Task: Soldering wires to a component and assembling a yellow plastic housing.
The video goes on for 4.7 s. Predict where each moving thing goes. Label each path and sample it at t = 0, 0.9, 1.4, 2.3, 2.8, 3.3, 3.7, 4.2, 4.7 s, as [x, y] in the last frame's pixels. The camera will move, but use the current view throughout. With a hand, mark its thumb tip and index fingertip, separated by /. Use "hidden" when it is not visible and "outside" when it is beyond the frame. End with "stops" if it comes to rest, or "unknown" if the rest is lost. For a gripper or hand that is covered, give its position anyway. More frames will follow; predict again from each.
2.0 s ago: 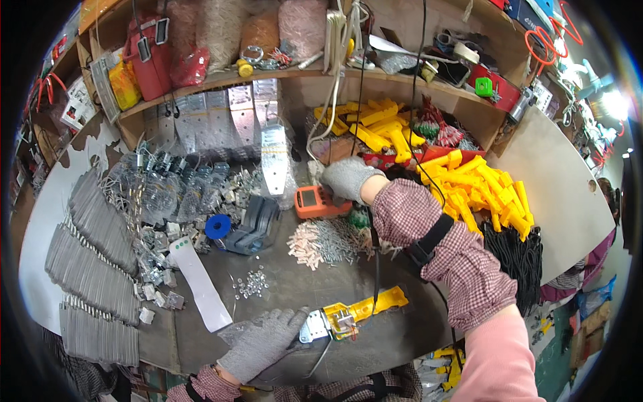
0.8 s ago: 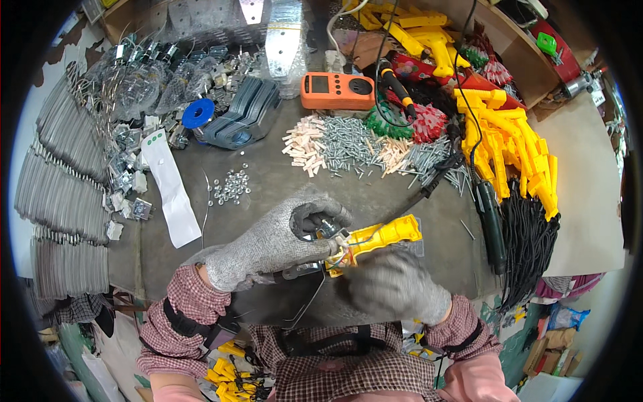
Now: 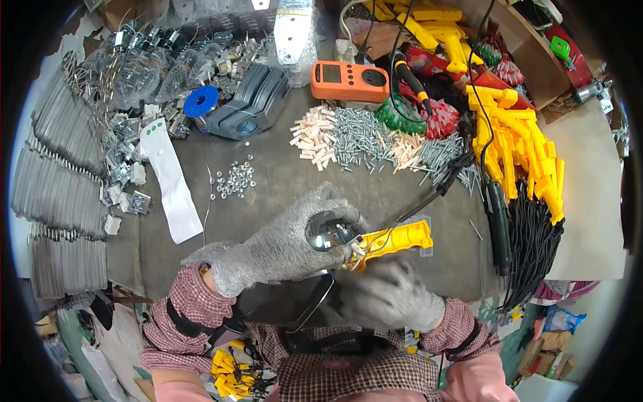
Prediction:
left hand: [353, 253]/[358, 230] [349, 266]/[359, 206] [346, 274]/[363, 211] [336, 289]/[350, 219] [339, 288]/[356, 220] [339, 290]/[351, 224] [336, 286]/[337, 238] [343, 269]/[334, 214] [348, 267]/[340, 214]
right hand: [365, 297]/[351, 279] [360, 258]/[367, 215] [360, 262]/[360, 231] [360, 271]/[359, 241] [364, 273]/[358, 247] [366, 272]/[358, 241] [365, 272]/[359, 241] [361, 257]/[350, 223] [365, 258]/[357, 225]

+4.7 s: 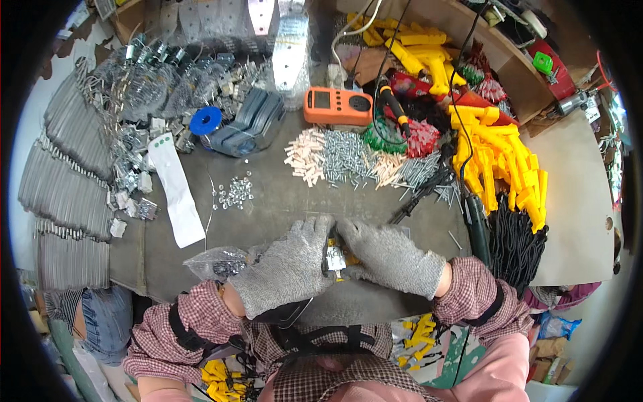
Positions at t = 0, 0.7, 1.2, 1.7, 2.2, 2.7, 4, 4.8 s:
yellow housing assembly with wrapped metal head: [336, 259] [341, 272] [335, 263] [342, 257] [342, 254] [339, 253] [330, 253] [332, 254]
black power cord: [424, 189] [424, 189] [424, 189] [412, 208] [458, 230] stops
left hand: [334, 272]/[328, 225] [329, 279]/[325, 243] [329, 276]/[328, 220] [331, 283]/[358, 265] [331, 285]/[357, 258] [325, 291]/[352, 257] [326, 291]/[348, 266] [334, 286]/[355, 257]
right hand: [349, 264]/[342, 235] [344, 269]/[342, 243] [350, 270]/[337, 246] [410, 217]/[391, 199] [408, 253]/[401, 238] [409, 255]/[404, 246] [411, 254]/[406, 244] [398, 260]/[402, 244]

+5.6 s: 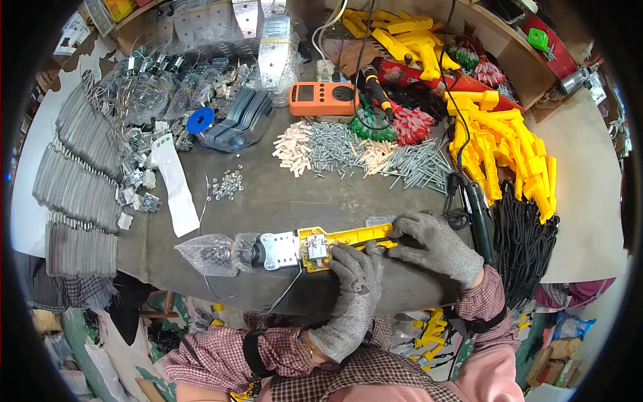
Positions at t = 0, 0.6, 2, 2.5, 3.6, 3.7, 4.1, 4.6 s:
yellow plastic housing cover: hidden hidden [464, 222] [334, 230] [322, 243] [330, 235] [467, 261] [422, 229]
left hand: [368, 275]/[361, 243] [355, 270]/[352, 259] [357, 266]/[363, 242] [360, 279]/[358, 270] [364, 282]/[363, 272] [360, 281]/[361, 271] [356, 268]/[364, 239] [355, 273]/[366, 250]
right hand: [394, 247]/[396, 235] [321, 244]/[317, 231] [463, 224]/[447, 194] [336, 253]/[333, 214] [325, 258]/[316, 225] [334, 252]/[331, 221] [430, 255]/[431, 247] [384, 235]/[386, 219]

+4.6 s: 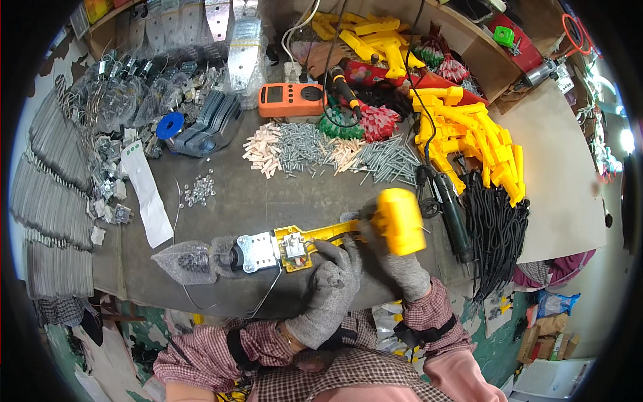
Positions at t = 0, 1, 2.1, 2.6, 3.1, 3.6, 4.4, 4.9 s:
yellow housing assembly with wrapped metal head: [292, 249] [296, 246] [281, 247] [290, 252] [288, 250] [278, 248] [286, 262] [284, 248]
yellow plastic housing cover: [395, 221] [328, 234] [315, 238] [307, 245] [316, 239] [313, 239] [315, 249] [324, 241]
left hand: [333, 271]/[341, 246] [314, 270]/[299, 223] [299, 141]/[298, 131] [281, 250]/[284, 240] [285, 283]/[291, 270] [295, 153]/[298, 138] [363, 226]/[369, 217] [362, 244]/[381, 223]
right hand: [359, 229]/[360, 214] [349, 205]/[334, 179] [316, 138]/[318, 133] [320, 251]/[317, 235] [316, 275]/[311, 262] [311, 140]/[309, 134] [366, 251]/[367, 239] [366, 251]/[368, 240]

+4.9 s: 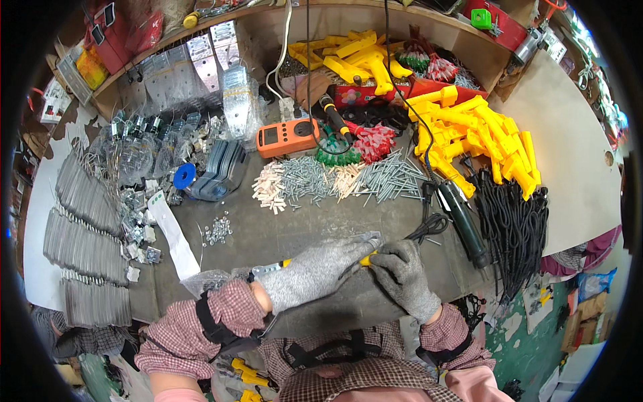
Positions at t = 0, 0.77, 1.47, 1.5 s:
yellow plastic housing cover: [340, 263] [327, 271] [325, 265] [326, 264]
left hand: [368, 264]/[385, 242] [293, 262]/[308, 250] [350, 210]/[357, 198] [358, 199]/[364, 192]
right hand: [377, 269]/[376, 259] [369, 273]/[366, 243] [373, 268]/[379, 240] [378, 266]/[386, 239]

